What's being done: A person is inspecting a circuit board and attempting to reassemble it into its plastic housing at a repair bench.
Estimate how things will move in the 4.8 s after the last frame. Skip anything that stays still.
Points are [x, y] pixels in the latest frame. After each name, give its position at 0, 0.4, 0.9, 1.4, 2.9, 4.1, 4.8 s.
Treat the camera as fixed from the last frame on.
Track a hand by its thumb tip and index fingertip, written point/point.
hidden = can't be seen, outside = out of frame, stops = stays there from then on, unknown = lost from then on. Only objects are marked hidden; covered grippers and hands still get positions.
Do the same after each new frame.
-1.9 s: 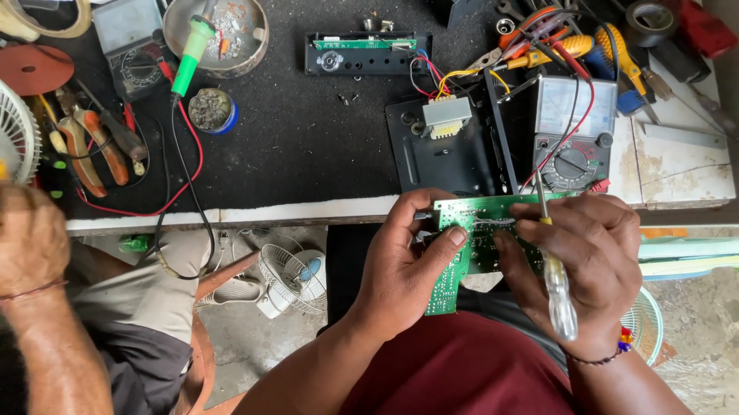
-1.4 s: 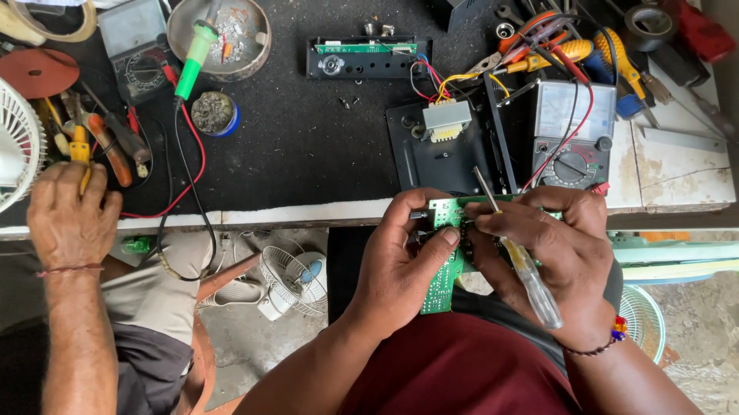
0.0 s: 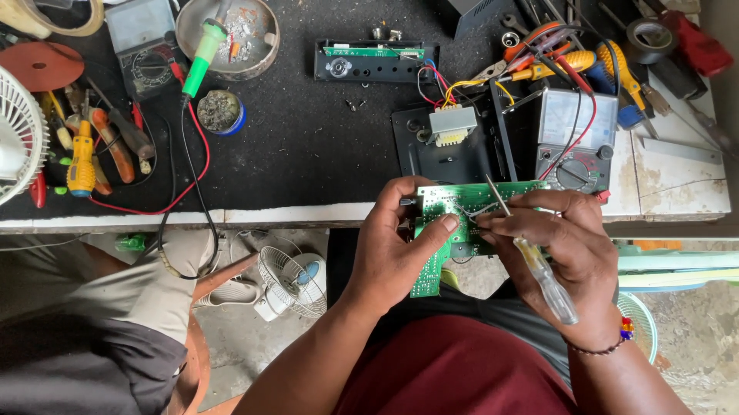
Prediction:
green circuit board: [464, 225] [467, 228] [467, 206] [448, 179] [442, 175] stops
clear-handled screwdriver: [535, 259] [531, 251] [582, 221] [582, 219] [546, 94] [513, 120] [513, 120]
flat metal cutter blade: [681, 151] [681, 151] [681, 151] [681, 151] [681, 151] [693, 153] [471, 166]
left hand: [451, 220]/[438, 194] [455, 221]/[444, 197] [428, 191]/[423, 171] [413, 168]/[405, 148] [409, 162]/[401, 138] [414, 157]/[415, 148] [425, 161]/[421, 146]
right hand: [486, 229]/[497, 225] [494, 223]/[491, 224] [536, 214]/[558, 187] [541, 215]/[560, 187] [545, 116]/[558, 90] [669, 154]/[674, 155] [460, 173]/[470, 141]

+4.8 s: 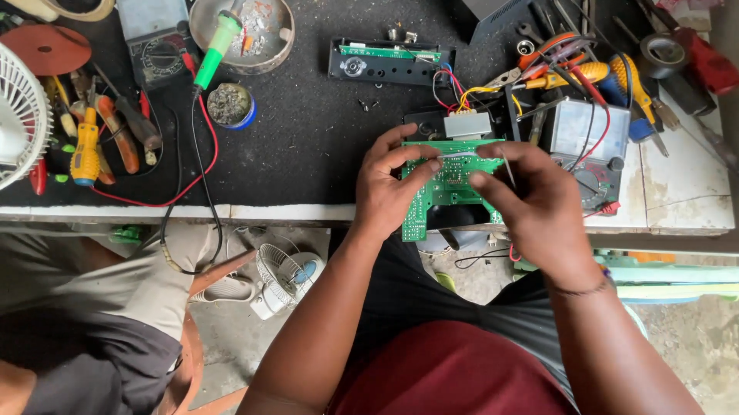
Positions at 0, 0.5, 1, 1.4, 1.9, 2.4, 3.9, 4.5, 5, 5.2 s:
green circuit board: [453, 182] [435, 186] [434, 187] [431, 189] [443, 182] stops
flat metal cutter blade: [509, 172] [447, 147] [443, 144] [437, 145] [459, 168] [445, 171] stops
right hand: [475, 179]/[486, 147] [441, 150]/[456, 146] [447, 155]/[455, 147] [447, 157]/[456, 143] [458, 178]/[458, 158] [456, 176]/[460, 147] [450, 177]/[457, 145] stops

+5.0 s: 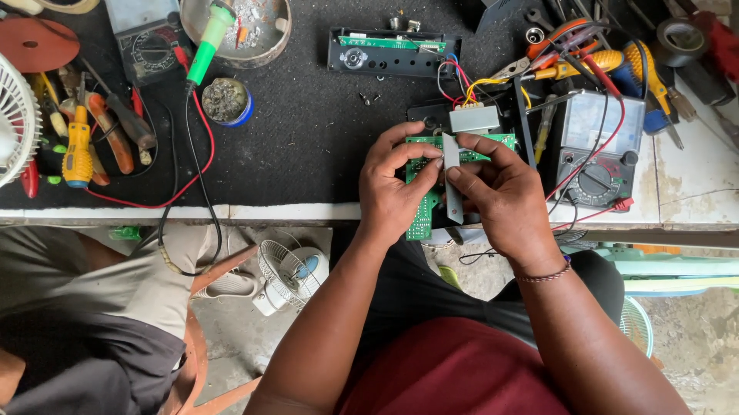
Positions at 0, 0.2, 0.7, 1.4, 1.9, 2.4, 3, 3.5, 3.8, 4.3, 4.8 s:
flat metal cutter blade: [453, 178] [452, 177] [452, 177] [451, 180] [448, 181] [448, 183] [448, 181] [452, 178] [477, 147] [464, 125] [467, 127]
right hand: [455, 173]/[462, 140] [455, 172]/[462, 141] [455, 173]/[461, 140] [451, 174]/[462, 142] [449, 175]/[460, 145] [448, 176]/[459, 147] [449, 176]/[459, 146] [455, 173]/[462, 142] [479, 156]/[477, 128] [443, 152]/[451, 141] [454, 147]/[456, 147]

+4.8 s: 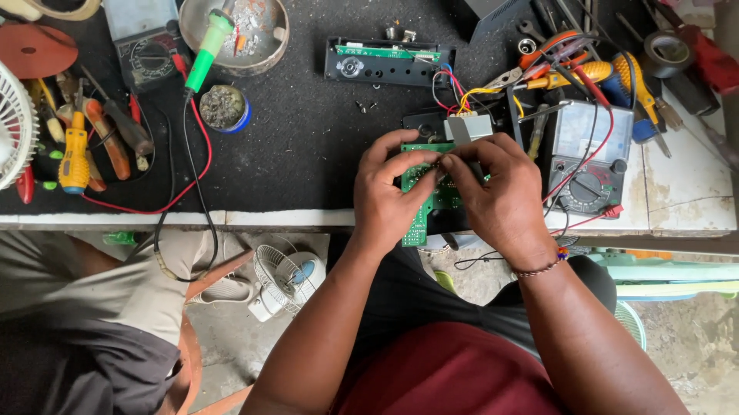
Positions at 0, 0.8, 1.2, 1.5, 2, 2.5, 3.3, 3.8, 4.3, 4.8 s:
flat metal cutter blade: [461, 136] [481, 126] [465, 152] [454, 151] stops
left hand: [438, 171]/[435, 157] [445, 157]/[445, 150] stops
right hand: [448, 155]/[450, 155] [471, 151]/[466, 143] [475, 172]/[484, 152] [461, 169]/[472, 160] [455, 167]/[466, 161] stops

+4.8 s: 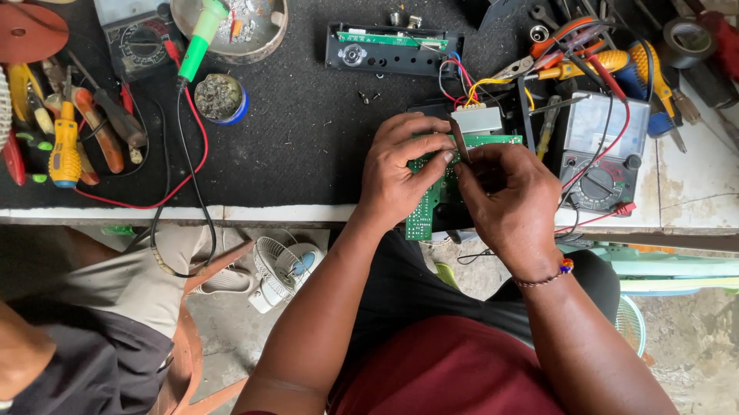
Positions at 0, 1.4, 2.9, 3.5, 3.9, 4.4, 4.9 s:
flat metal cutter blade: [460, 143] [482, 136] [486, 157] [487, 155] [485, 148] [485, 146] [457, 176]
right hand: [460, 160]/[475, 156] [476, 160]/[489, 138] [459, 158]/[466, 148] [463, 156]/[467, 145] [462, 151]/[465, 143] [487, 160]/[477, 137] [467, 166]/[472, 138]

